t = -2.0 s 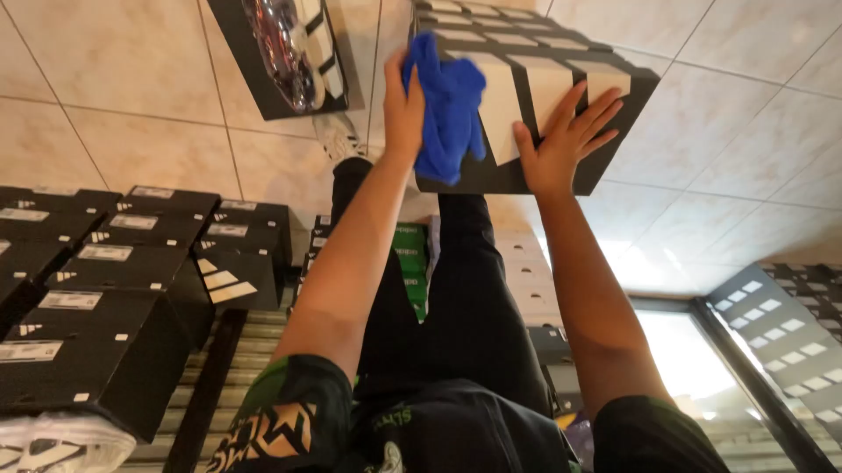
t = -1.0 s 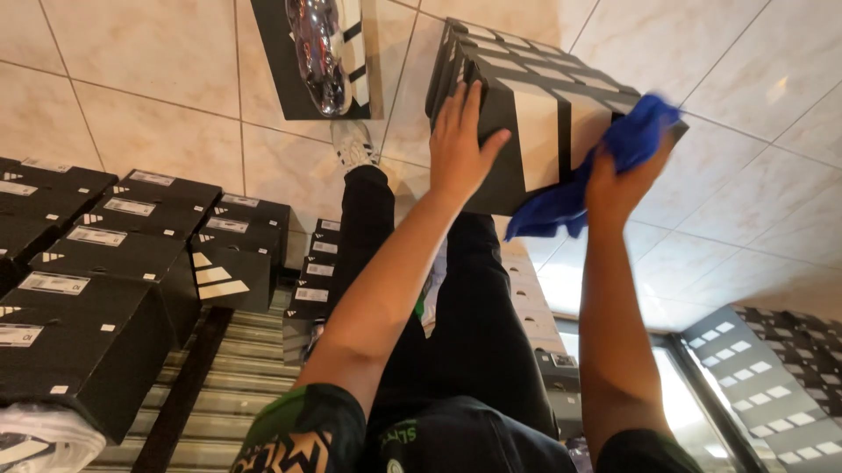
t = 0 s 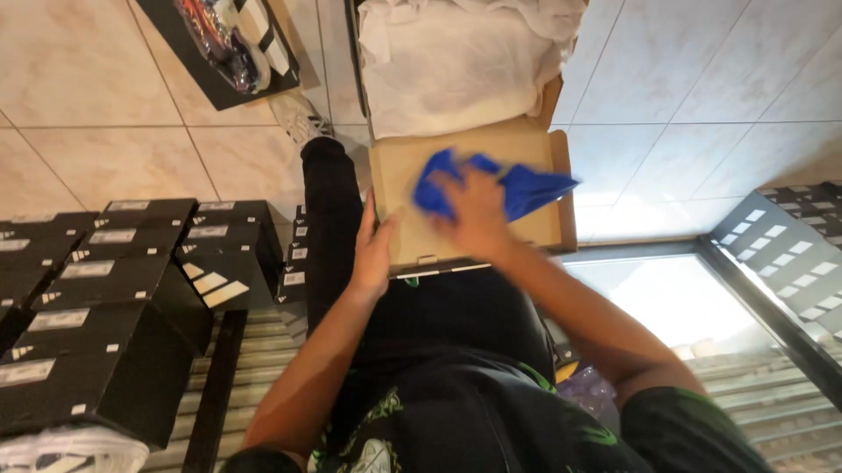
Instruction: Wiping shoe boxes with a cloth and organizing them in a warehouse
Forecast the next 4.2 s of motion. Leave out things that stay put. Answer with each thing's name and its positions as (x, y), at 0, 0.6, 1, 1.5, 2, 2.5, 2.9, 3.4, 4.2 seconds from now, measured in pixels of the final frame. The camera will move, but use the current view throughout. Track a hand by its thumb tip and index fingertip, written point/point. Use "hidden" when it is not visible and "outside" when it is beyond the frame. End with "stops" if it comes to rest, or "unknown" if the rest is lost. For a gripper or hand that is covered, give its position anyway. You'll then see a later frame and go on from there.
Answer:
blue cloth: (487, 187) (471, 195) (766, 204) (539, 133) (514, 158) (436, 212) (334, 265) (248, 291) (250, 286)
black shoe box with white stripes: (467, 125) (466, 125) (479, 77) (462, 72) (421, 102) (324, 208) (261, 282) (226, 312) (232, 311)
left hand: (393, 216)/(368, 188) (381, 216)/(362, 188) (352, 117)/(387, 136) (384, 68)/(355, 63) (342, 121)/(326, 107) (269, 267)/(270, 249) (242, 329)/(246, 313) (234, 343)/(232, 343) (246, 342)/(245, 348)
right hand: (429, 220)/(432, 176) (462, 225)/(448, 197) (738, 192)/(749, 170) (543, 92)/(553, 80) (509, 118)/(520, 81) (403, 194)/(406, 150) (295, 255)/(289, 231) (216, 293)/(212, 276) (220, 292)/(214, 272)

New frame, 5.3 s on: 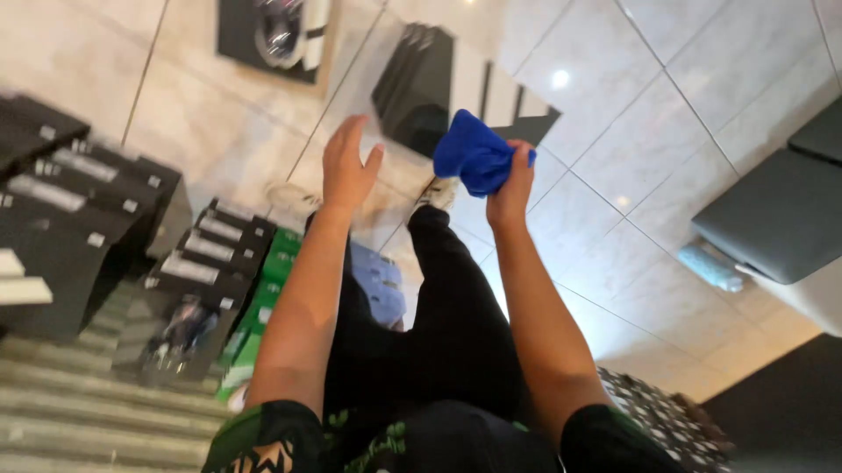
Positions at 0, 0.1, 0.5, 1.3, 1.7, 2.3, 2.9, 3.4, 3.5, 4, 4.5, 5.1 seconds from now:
blue cloth: (474, 154) (498, 129) (457, 103) (473, 43) (540, 116) (398, 159) (376, 108) (375, 106) (371, 115) (372, 96) (451, 206) (411, 217)
black shoe box with white stripes: (489, 112) (489, 112) (489, 112) (489, 112) (468, 110) (467, 111) (473, 106) (470, 111) (469, 115) (468, 136) (477, 144) (465, 143)
left hand: (379, 147)/(363, 115) (411, 133)/(393, 97) (422, 135)/(402, 90) (422, 132)/(406, 89) (423, 124)/(401, 85) (417, 125)/(400, 85) (368, 92)/(362, 88) (387, 78)/(382, 81) (380, 97)/(375, 98) (374, 106)/(372, 94) (439, 190)/(428, 198) (362, 179)/(363, 169)
right hand: (519, 140)/(508, 142) (522, 137)/(536, 124) (434, 124)/(447, 96) (482, 57)/(489, 49) (544, 129)/(528, 129) (423, 151)/(409, 145) (487, 131)/(552, 117) (483, 133)/(551, 118) (482, 139)/(550, 121) (576, 203)/(547, 207) (439, 228)/(456, 198) (417, 235)/(410, 213)

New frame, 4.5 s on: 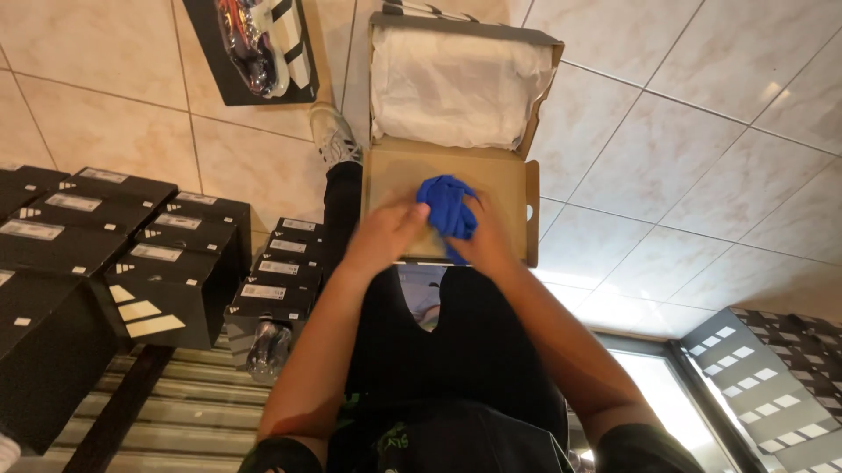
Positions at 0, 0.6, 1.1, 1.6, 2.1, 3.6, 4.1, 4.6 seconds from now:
blue cloth: (447, 210) (419, 222) (486, 179) (615, 185) (539, 165) (183, 329) (182, 324) (177, 320)
black shoe box with white stripes: (455, 138) (450, 136) (454, 136) (469, 95) (459, 97) (167, 356) (176, 339) (138, 360)
left hand: (420, 203)/(416, 210) (357, 199)/(362, 185) (359, 197)/(363, 185) (372, 108)/(365, 114) (394, 103)/(378, 93) (151, 384)/(176, 363) (168, 369)/(174, 367) unknown
right hand: (445, 232)/(457, 196) (428, 241)/(417, 219) (479, 200)/(476, 176) (613, 166)/(602, 132) (522, 141)/(524, 109) (155, 333)/(148, 308) (155, 322)/(143, 294) (153, 315)/(159, 308)

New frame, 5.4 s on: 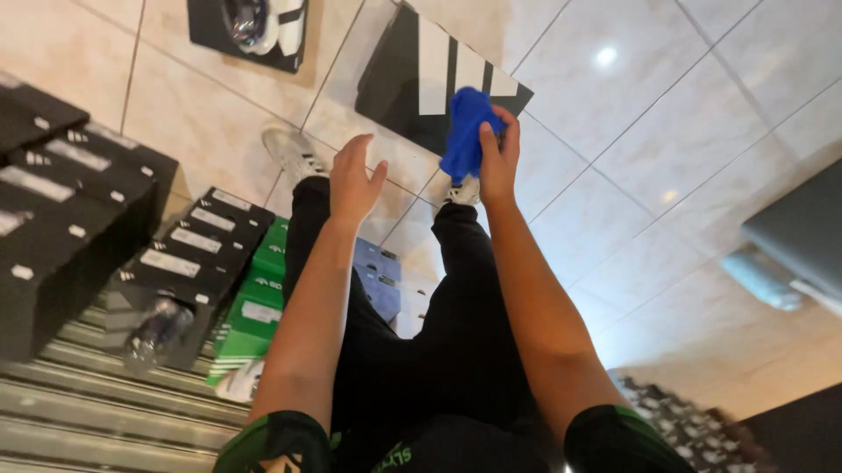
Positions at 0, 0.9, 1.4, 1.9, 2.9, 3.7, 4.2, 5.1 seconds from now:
blue cloth: (467, 131) (475, 51) (511, 74) (508, 89) (326, 175) (406, 36) (372, 87) (385, 183)
black shoe box with white stripes: (445, 89) (445, 89) (445, 89) (445, 89) (445, 89) (442, 94) (451, 92) (406, 122)
left hand: (383, 162)/(367, 132) (420, 86)/(383, 46) (408, 97)/(367, 53) (406, 95)/(366, 47) (385, 113)/(367, 68) outside (360, 66)/(366, 51) (370, 128)/(349, 98)
right hand: (477, 122)/(488, 105) (449, 22)/(459, 43) (505, 76)/(512, 84) (490, 98)/(513, 77) (366, 126)/(349, 129) (454, 102)/(521, 108) (526, 165)/(524, 159) (387, 176)/(390, 153)

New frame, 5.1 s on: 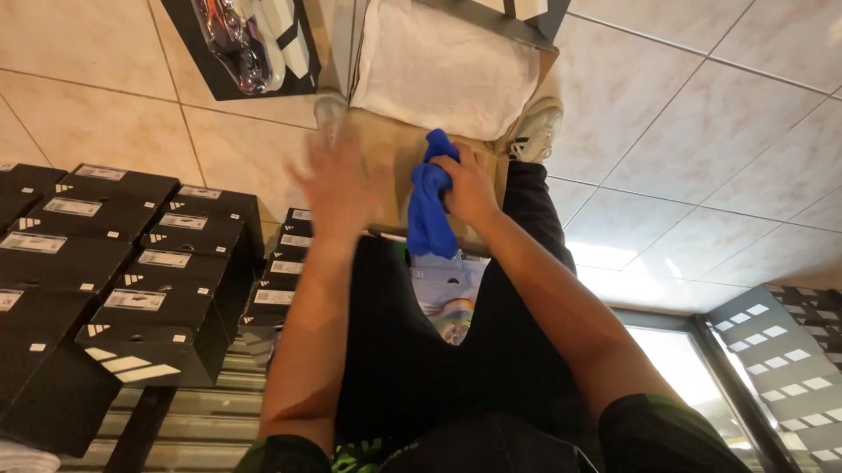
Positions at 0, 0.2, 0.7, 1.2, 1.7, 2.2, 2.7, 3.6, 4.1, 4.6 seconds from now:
blue cloth: (432, 197) (426, 189) (410, 188) (448, 189) (648, 195) (501, 148) (471, 210) (153, 422) (147, 413) (175, 355)
black shoe box with white stripes: (437, 118) (422, 130) (431, 130) (441, 138) (461, 91) (460, 85) (375, 189) (123, 461) (130, 435) outside
left hand: (394, 166)/(363, 138) (338, 185)/(324, 167) (335, 177)/(339, 163) (339, 175)/(343, 161) (338, 99)/(352, 103) (390, 53)/(370, 41) (279, 187)/(274, 183) (143, 447)/(155, 433) (153, 427)/(158, 419) outside
right hand: (432, 188)/(428, 163) (440, 181)/(435, 147) (398, 205)/(387, 176) (437, 196)/(437, 169) (551, 198)/(538, 174) (509, 116)/(509, 119) (479, 175)/(479, 168) (107, 440)/(115, 388) (112, 414)/(106, 374) (158, 343)/(164, 328)

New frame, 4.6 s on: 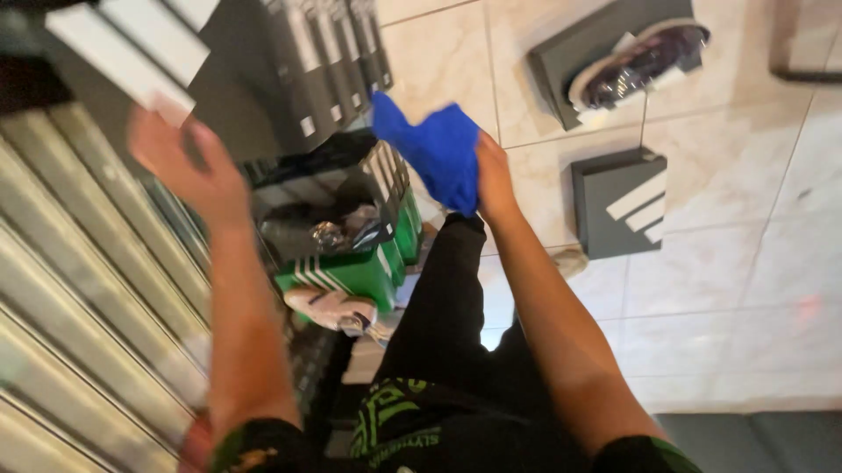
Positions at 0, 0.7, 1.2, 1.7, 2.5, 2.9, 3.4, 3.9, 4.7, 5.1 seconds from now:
blue cloth: (434, 150) (678, 247) (609, 205) (646, 193) (607, 261) (568, 243) (578, 214) (610, 151) (613, 168) (627, 224)
black shoe box with white stripes: (621, 204) (621, 204) (621, 204) (621, 204) (607, 217) (617, 217) (623, 216) (606, 211) (611, 224) (650, 240)
left hand: (207, 125)/(195, 109) (618, 237)/(627, 222) (596, 188)/(605, 171) (581, 196)/(610, 175) (596, 198)/(610, 173) (578, 190)/(609, 172) (583, 216)/(592, 193) (611, 162)/(603, 156) (595, 173)/(605, 168) (611, 248)/(619, 246)
right hand: (477, 141)/(460, 129) (662, 255)/(679, 255) (589, 210)/(602, 198) (645, 186)/(633, 189) (600, 261)/(591, 254) (579, 230)/(568, 219) (590, 208)/(570, 198) (610, 232)/(635, 266) (632, 301)/(618, 291) (605, 257)/(631, 237)

